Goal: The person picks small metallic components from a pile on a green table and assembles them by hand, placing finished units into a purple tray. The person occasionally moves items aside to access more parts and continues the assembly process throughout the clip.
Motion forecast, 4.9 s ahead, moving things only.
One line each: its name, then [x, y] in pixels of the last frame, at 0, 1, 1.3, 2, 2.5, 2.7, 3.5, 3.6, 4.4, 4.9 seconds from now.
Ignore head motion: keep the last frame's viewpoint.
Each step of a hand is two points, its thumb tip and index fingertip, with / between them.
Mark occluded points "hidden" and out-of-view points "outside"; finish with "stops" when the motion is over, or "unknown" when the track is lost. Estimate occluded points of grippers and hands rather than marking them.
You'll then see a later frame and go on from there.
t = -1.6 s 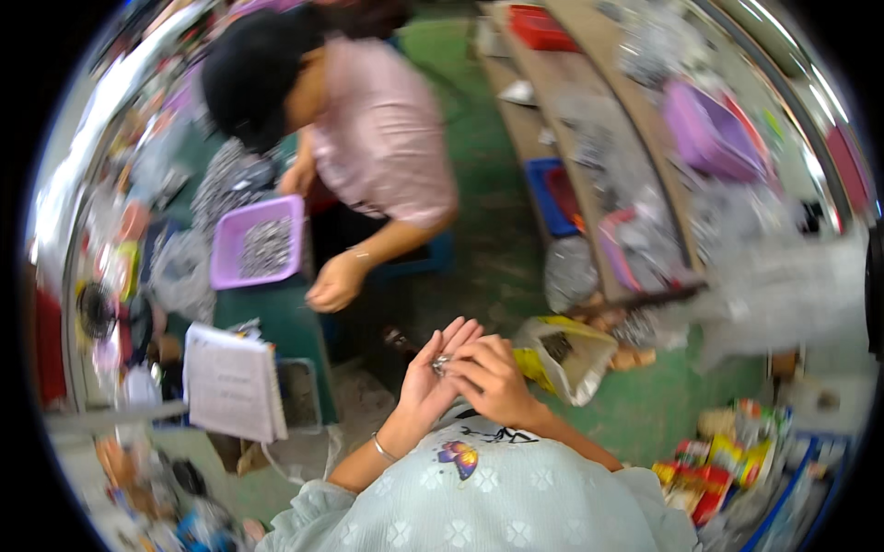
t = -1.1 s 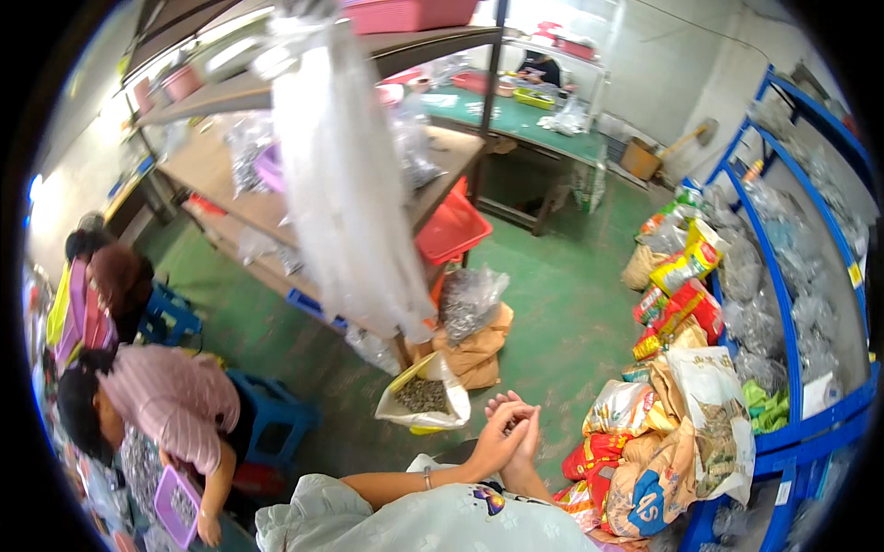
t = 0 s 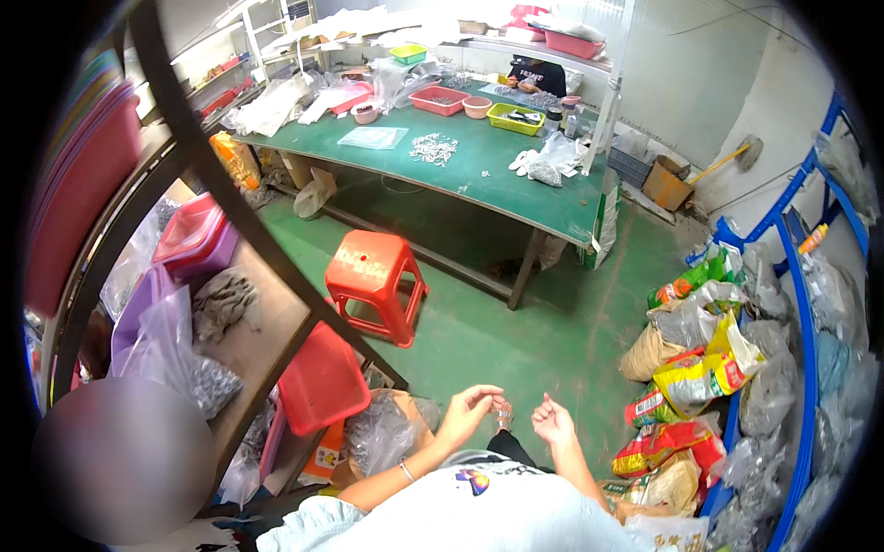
handful of small silver metal parts: hidden [486, 179] [486, 179] [489, 179] [423, 171] [397, 168] [403, 153] [405, 152] [408, 145] [408, 141]
left hand: [491, 398]/[499, 392] [440, 192]/[444, 194] [406, 174]/[407, 172] [398, 169]/[399, 162] [409, 158]/[417, 162] [406, 164]/[412, 166] [412, 154]/[418, 153] [413, 154]/[419, 152] [417, 148]/[422, 145] [418, 144]/[421, 139]
right hand: [549, 398]/[545, 395] [524, 199]/[529, 195] [484, 183]/[493, 176] [490, 182]/[492, 179] [405, 160]/[407, 156] [430, 159]/[432, 157] [422, 158]/[423, 158] [418, 156]/[419, 157] [421, 149]/[424, 145] [422, 145]/[425, 144]

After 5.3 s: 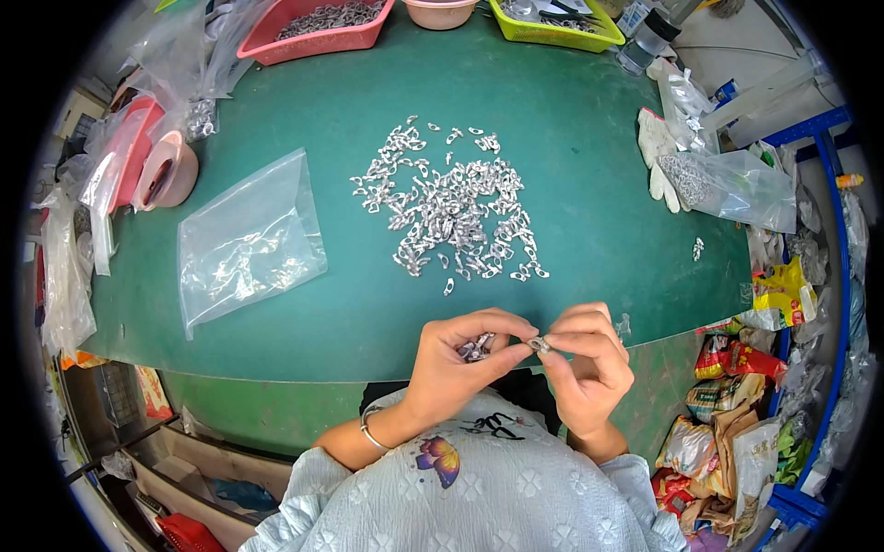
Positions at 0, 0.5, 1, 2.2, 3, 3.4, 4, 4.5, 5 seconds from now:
handful of small silver metal parts: [475, 348] [478, 351] [477, 340] [488, 337] [549, 325] [560, 335] [564, 337] [558, 333] [536, 329]
small silver metal clasp: [539, 344] [542, 347] [535, 337] [681, 243] [602, 320] [612, 336] [615, 342] [609, 343] [617, 270]
left hand: [522, 352]/[530, 333] [523, 357]/[530, 340] [517, 336]/[521, 336] [496, 319]/[511, 313] [581, 333]/[586, 308] [600, 341]/[604, 328] [598, 343]/[603, 333] [592, 339]/[599, 321] [538, 314]/[550, 306]
right hand: [532, 349]/[549, 338] [537, 352]/[552, 341] [536, 341]/[544, 335] [681, 247]/[687, 243] [600, 328]/[605, 309] [601, 347]/[613, 329] [605, 350]/[617, 336] [604, 347]/[615, 332] [614, 287]/[625, 273]

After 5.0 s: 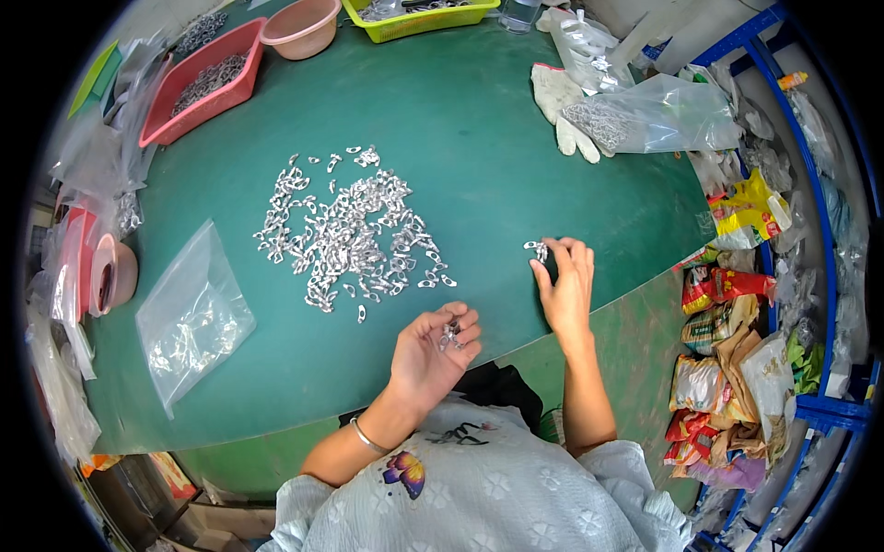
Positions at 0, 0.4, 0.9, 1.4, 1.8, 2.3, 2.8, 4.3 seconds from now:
handful of small silver metal parts: [449, 335] [455, 339] [447, 333] [449, 350] [447, 353] [444, 364] [435, 340] [449, 365]
small silver metal clasp: [541, 251] [550, 251] [492, 326] [495, 344] [501, 347] [501, 355] [532, 294] [557, 258]
small silver metal clasp: hidden [538, 268] [538, 268] [538, 268] [538, 268] [538, 268] [538, 268] [502, 359]
left hand: [450, 319]/[459, 308] [460, 311]/[473, 300] [481, 332]/[485, 319] [491, 348]/[492, 333] [492, 353]/[491, 339] [491, 363]/[491, 351] [473, 337]/[478, 316] [497, 369]/[499, 352]
right hand: [541, 262]/[548, 244] [547, 259]/[548, 250] [500, 330]/[495, 317] [504, 348]/[508, 334] [506, 350]/[511, 336] [502, 357]/[507, 345] [542, 302]/[543, 297] [510, 362]/[510, 349]

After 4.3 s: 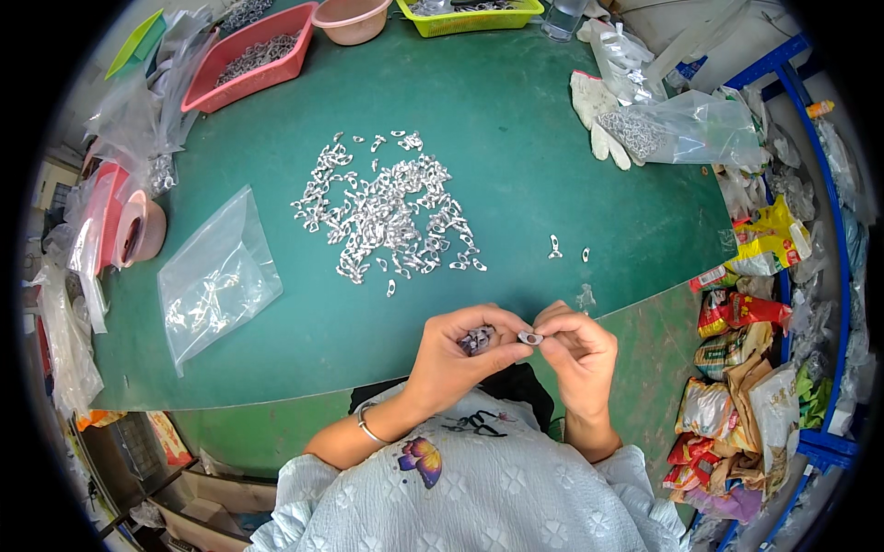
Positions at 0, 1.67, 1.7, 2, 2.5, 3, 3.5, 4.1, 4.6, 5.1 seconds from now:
handful of small silver metal parts: [477, 339] [503, 308] [507, 311] [527, 335] [373, 398] [325, 422] [379, 442] [432, 352] [441, 340] [393, 366]
small silver metal clasp: [554, 241] [554, 241] [554, 241] [554, 241] [554, 241] [554, 241] [554, 241] [554, 241] [518, 276] [439, 350]
small silver metal clasp: [555, 254] [549, 312] [550, 316] [576, 348] [409, 401] [351, 426] [423, 435] [456, 363] hidden hidden
left hand: [522, 347]/[526, 331] [531, 307]/[539, 301] [535, 310]/[544, 305] [556, 341]/[565, 335] [399, 395]/[411, 383] [342, 419]/[349, 410] [418, 440]/[411, 431] [448, 360]/[460, 340] [440, 320]/[438, 333] [431, 357]/[430, 345]
right hand: [535, 342]/[537, 329] [557, 313]/[543, 315] [559, 317]/[544, 320] [572, 355]/[569, 342] [419, 398]/[419, 388] [363, 416]/[347, 415] [434, 424]/[433, 419] [526, 301]/[534, 287] [521, 284]/[522, 276] [446, 352]/[447, 340]

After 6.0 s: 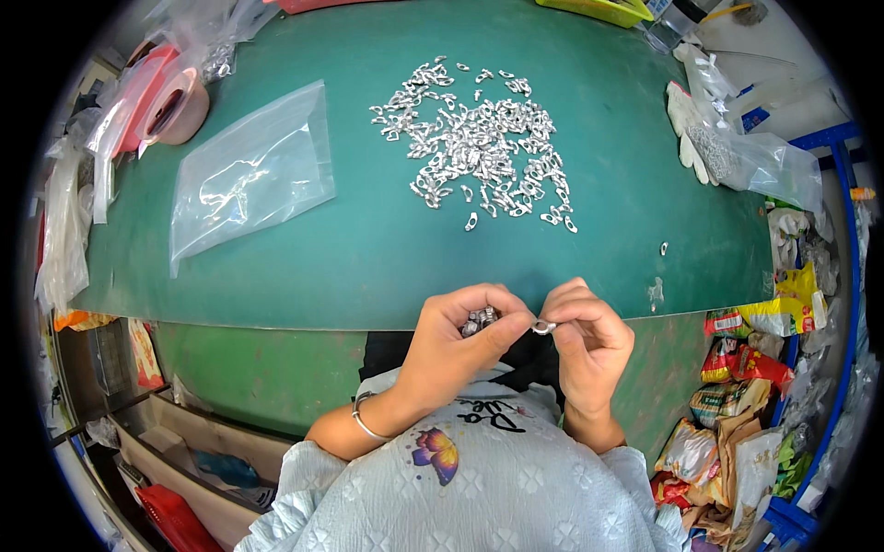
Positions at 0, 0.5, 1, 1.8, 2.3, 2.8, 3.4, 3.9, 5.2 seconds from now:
handful of small silver metal parts: [479, 320] [490, 311] [496, 294] [506, 269] [488, 308] [491, 302] [480, 305] [484, 299] [501, 296]
small silver metal clasp: [664, 248] [664, 248] [631, 261] [560, 285] [553, 305] [553, 314] [543, 258] [532, 306] hidden
left hand: [520, 317]/[524, 323] [523, 299]/[537, 312] [394, 72]/[396, 84] [553, 276]/[560, 269] [550, 312]/[559, 288] [538, 300]/[548, 290] [495, 270]/[512, 272] [521, 301]/[524, 291] [506, 286]/[519, 285]
right hand: [543, 330]/[549, 315] [547, 311]/[553, 296] [660, 252]/[667, 245] [573, 282]/[598, 240] [563, 306]/[576, 282] [554, 313]/[561, 291] [561, 262]/[565, 254] [549, 302]/[554, 289] [568, 263]/[569, 250]

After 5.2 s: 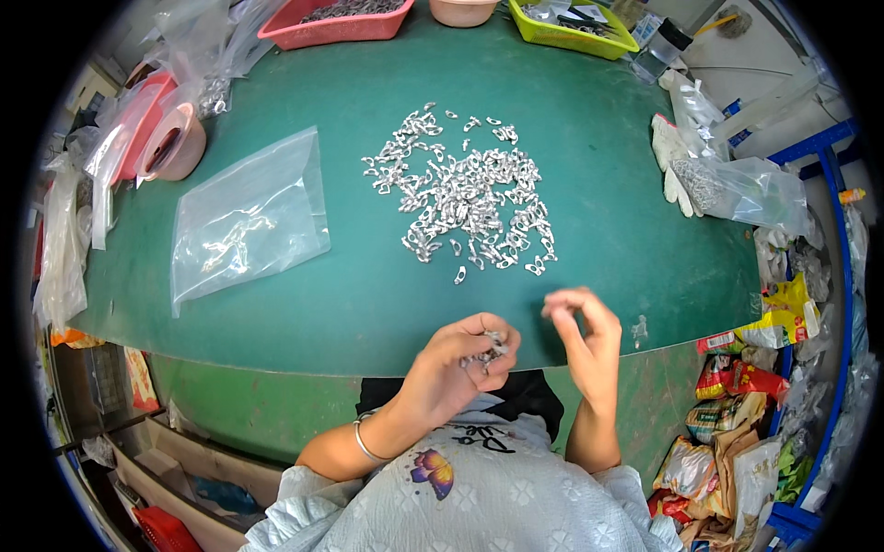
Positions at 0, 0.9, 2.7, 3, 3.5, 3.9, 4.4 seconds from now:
handful of small silver metal parts: [486, 351] [467, 348] hidden hidden hidden hidden [322, 411]
left hand: [491, 342]/[503, 340] [505, 342]/[510, 339] [488, 269]/[482, 268] [437, 291]/[431, 288] [426, 331]/[428, 326] [367, 366]/[380, 361] [343, 394]/[357, 387]
right hand: [550, 313]/[551, 301] [522, 353]/[529, 336] [479, 264]/[479, 250] [434, 287]/[432, 276] [423, 334]/[418, 321] [397, 349]/[389, 337] [358, 409]/[339, 393]

